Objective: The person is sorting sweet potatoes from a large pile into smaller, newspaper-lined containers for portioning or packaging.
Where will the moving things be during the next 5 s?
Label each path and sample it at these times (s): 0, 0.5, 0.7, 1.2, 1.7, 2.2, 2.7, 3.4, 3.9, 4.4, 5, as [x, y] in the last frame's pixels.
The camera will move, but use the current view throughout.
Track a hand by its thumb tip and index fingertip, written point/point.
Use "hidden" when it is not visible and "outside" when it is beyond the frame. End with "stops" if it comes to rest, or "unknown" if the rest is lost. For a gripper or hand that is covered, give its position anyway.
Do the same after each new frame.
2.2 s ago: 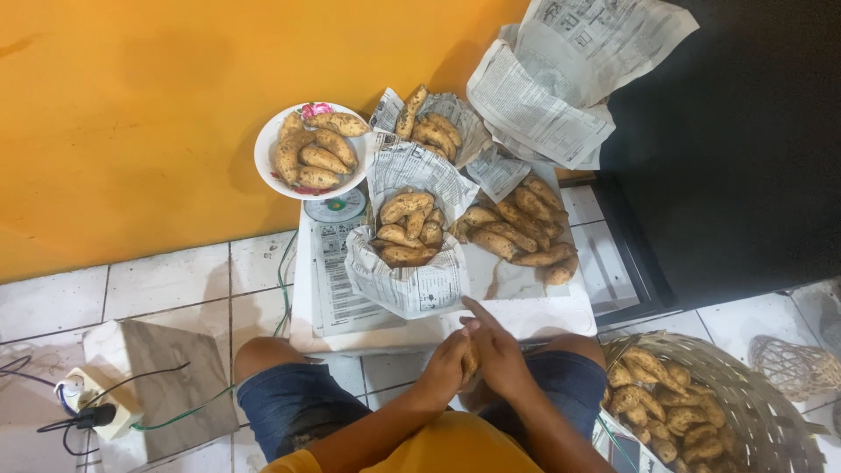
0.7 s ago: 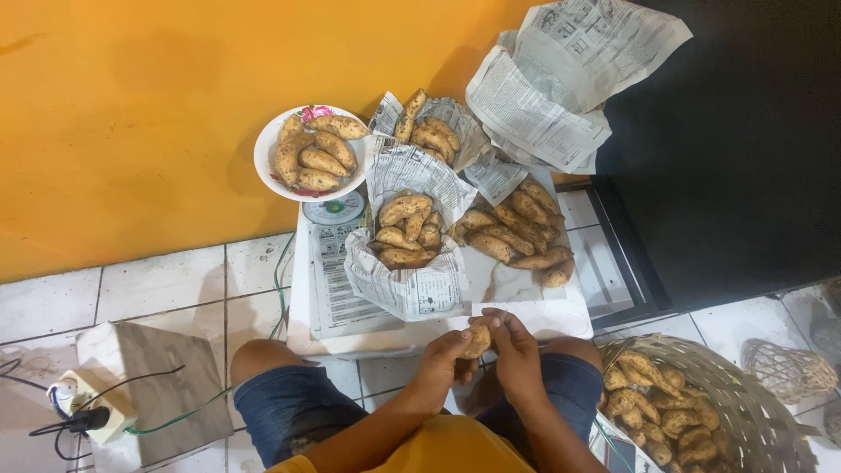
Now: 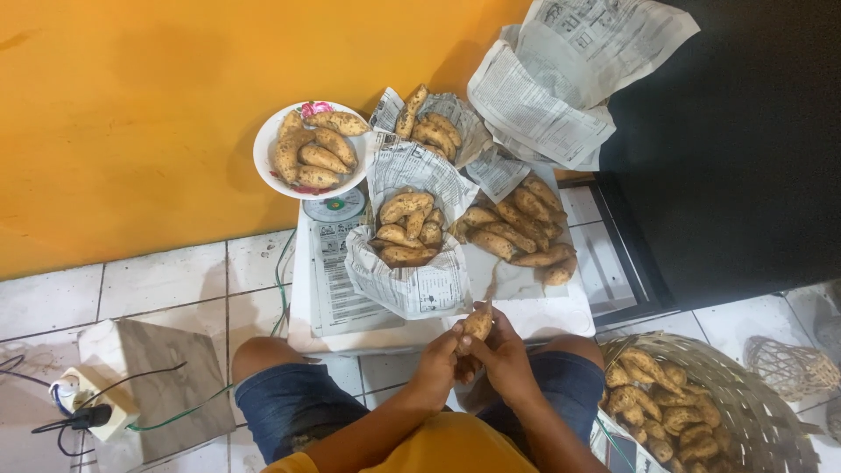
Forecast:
short tan sweet potato: [477, 326] [474, 332] [475, 332] [472, 340] [471, 345] [465, 345] [460, 334] [459, 336] [461, 344] [472, 360] [324, 191]
left hand: [458, 328]/[474, 344] [459, 323]/[480, 342] [460, 323]/[477, 347] [460, 328]/[483, 336] [468, 328]/[488, 329] [463, 327]/[473, 338] [457, 326]/[460, 321] [458, 324]/[461, 323] [452, 336]/[462, 348] [479, 339]/[489, 366] [343, 198]/[318, 184]
right hand: [464, 337]/[472, 307] [475, 326]/[470, 319] [474, 326]/[471, 319] [480, 323]/[469, 325] [484, 321]/[469, 318] [468, 334]/[469, 306] [451, 354]/[464, 305] [455, 355]/[462, 308] [472, 336]/[462, 327] [487, 327]/[483, 334] [542, 324]/[552, 320]

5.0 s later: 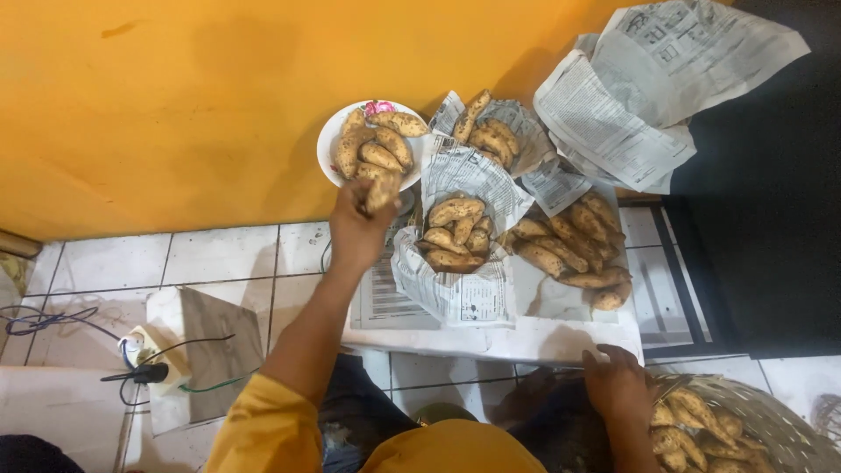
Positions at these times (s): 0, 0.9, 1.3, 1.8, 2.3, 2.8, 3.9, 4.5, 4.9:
short tan sweet potato: [381, 193] [411, 158] stops
curved tan sweet potato: [610, 297] [610, 297] [610, 297] [599, 292] [608, 299] [537, 290] [512, 429] [532, 398] [534, 396]
left hand: [398, 202]/[375, 185] [411, 185]/[397, 179] [456, 359]/[458, 355] [458, 364]/[456, 363] [449, 351]/[449, 352] [454, 339]/[456, 339] outside/[502, 459] [536, 429]/[532, 422] [548, 427]/[550, 418]
right hand: [587, 351]/[598, 348] [585, 340]/[602, 348] [593, 328]/[605, 325] [599, 283]/[606, 284] [603, 295]/[612, 294] [560, 252]/[538, 264] [503, 391]/[516, 421] [551, 357]/[546, 407] [578, 344]/[569, 395]

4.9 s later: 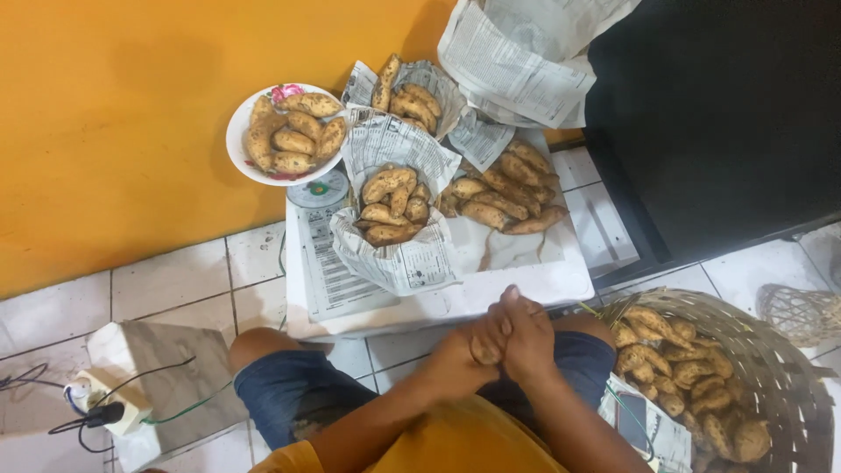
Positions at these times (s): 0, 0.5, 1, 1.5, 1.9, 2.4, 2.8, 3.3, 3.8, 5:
curved tan sweet potato: [485, 344] [486, 377] [473, 364] [463, 334] [466, 334] [452, 309] [449, 325] [442, 311] [437, 312] [460, 342]
left hand: [502, 370]/[502, 360] [488, 409]/[496, 394] [497, 394]/[483, 391] [482, 361]/[474, 356] [484, 360]/[487, 357] [467, 344]/[467, 313] [446, 300]/[468, 315] [438, 293]/[453, 298] [427, 292]/[439, 286] [457, 312]/[457, 346]
right hand: [511, 286]/[511, 335] [493, 325]/[510, 358] [460, 332]/[482, 366] [458, 290]/[472, 332] [475, 271]/[484, 307] [450, 300]/[452, 266] [464, 289]/[461, 281] [451, 307]/[444, 274] [448, 341]/[446, 303] [470, 306]/[470, 327]

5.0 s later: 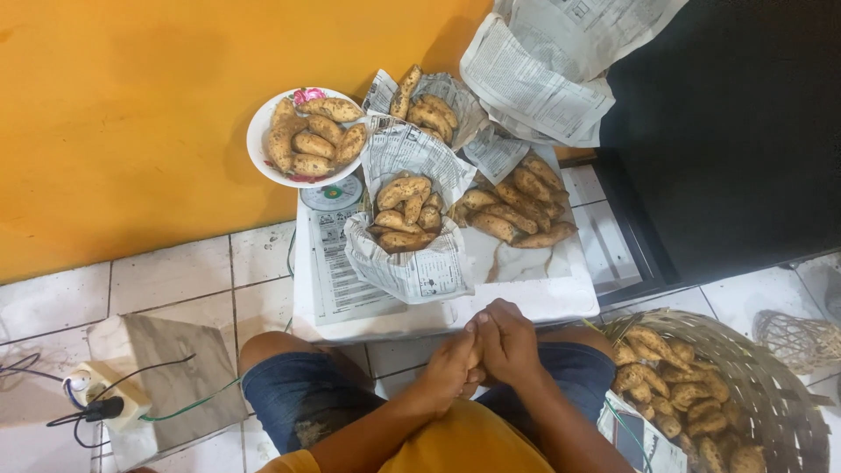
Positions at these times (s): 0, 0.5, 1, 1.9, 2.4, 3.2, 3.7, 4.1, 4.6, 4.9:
curved tan sweet potato: [474, 351] [478, 344] [464, 329] [440, 302] [448, 310] [462, 327] [440, 316] [461, 306] [485, 323] [488, 339]
left hand: [471, 320]/[470, 354] [483, 331]/[503, 324] [492, 341]/[475, 367] [425, 291]/[463, 288] [423, 285]/[444, 289] [462, 305]/[480, 315] [431, 299]/[457, 292] [451, 303]/[454, 302] [489, 333]/[487, 345] [501, 359]/[482, 376]
right hand: [486, 315]/[485, 336] [492, 300]/[476, 322] [482, 298]/[478, 332] [443, 342]/[453, 292] [464, 339]/[462, 309] [473, 311]/[465, 281] [448, 342]/[447, 300] [478, 322]/[482, 296] [490, 303]/[481, 301] [497, 289]/[490, 326]

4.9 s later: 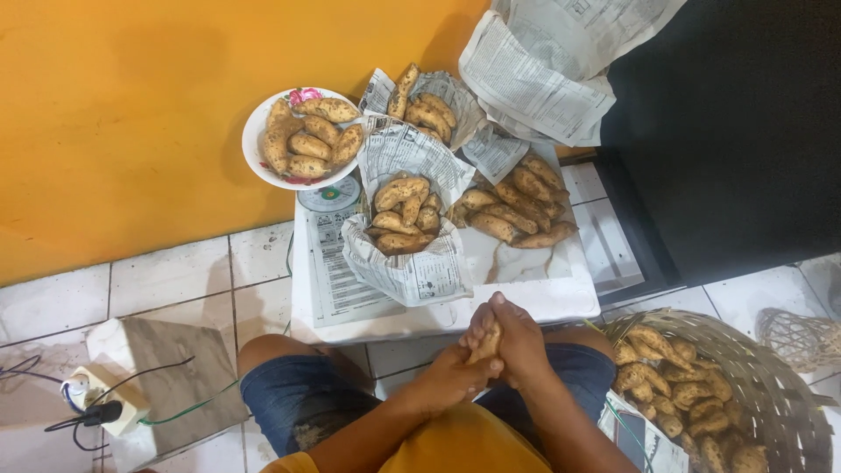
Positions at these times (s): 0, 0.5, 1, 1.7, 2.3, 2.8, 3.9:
curved tan sweet potato: [486, 343] [500, 344] [488, 324] [441, 324] [466, 316] [487, 340] [495, 356]
left hand: [499, 362]/[480, 379] [499, 360]/[489, 380] [490, 337]/[496, 356] [424, 300]/[440, 300] [449, 308]/[451, 307] [476, 330]/[493, 361] [507, 371]/[508, 348]
right hand: [495, 292]/[488, 330] [511, 288]/[512, 326] [495, 294]/[472, 296] [441, 346]/[440, 298] [482, 327]/[488, 307] [512, 295]/[494, 318] [524, 279]/[526, 326]

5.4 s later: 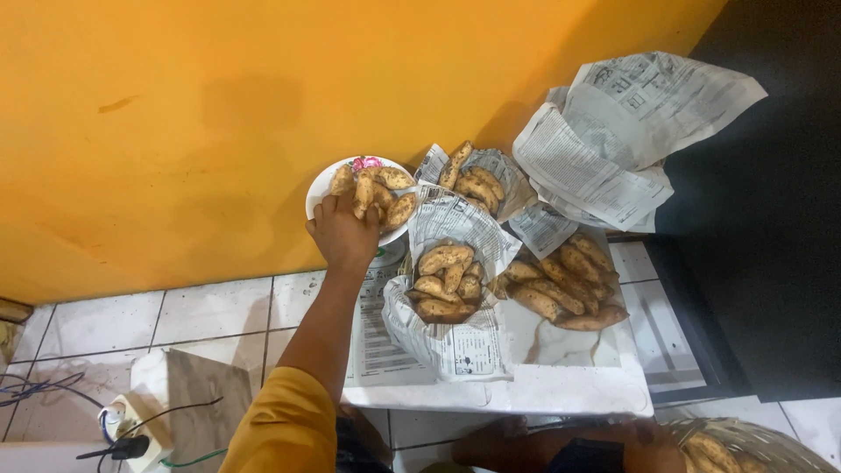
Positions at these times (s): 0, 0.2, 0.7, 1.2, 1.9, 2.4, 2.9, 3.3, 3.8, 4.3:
tapered brown sweet potato: hidden hidden hidden hidden hidden hidden hidden [508, 297] [540, 341] [524, 401]
left hand: [371, 208]/[352, 194] [369, 210]/[349, 193] [369, 300]/[362, 295] [460, 375]/[449, 402] unknown
right hand: [624, 417]/[634, 416] [624, 413]/[634, 412] [624, 419]/[631, 422] [614, 417]/[628, 411] [495, 285]/[508, 262] [485, 269]/[490, 240] [487, 277]/[493, 246] [511, 330]/[503, 297] [542, 374]/[531, 352] [529, 435]/[553, 395]

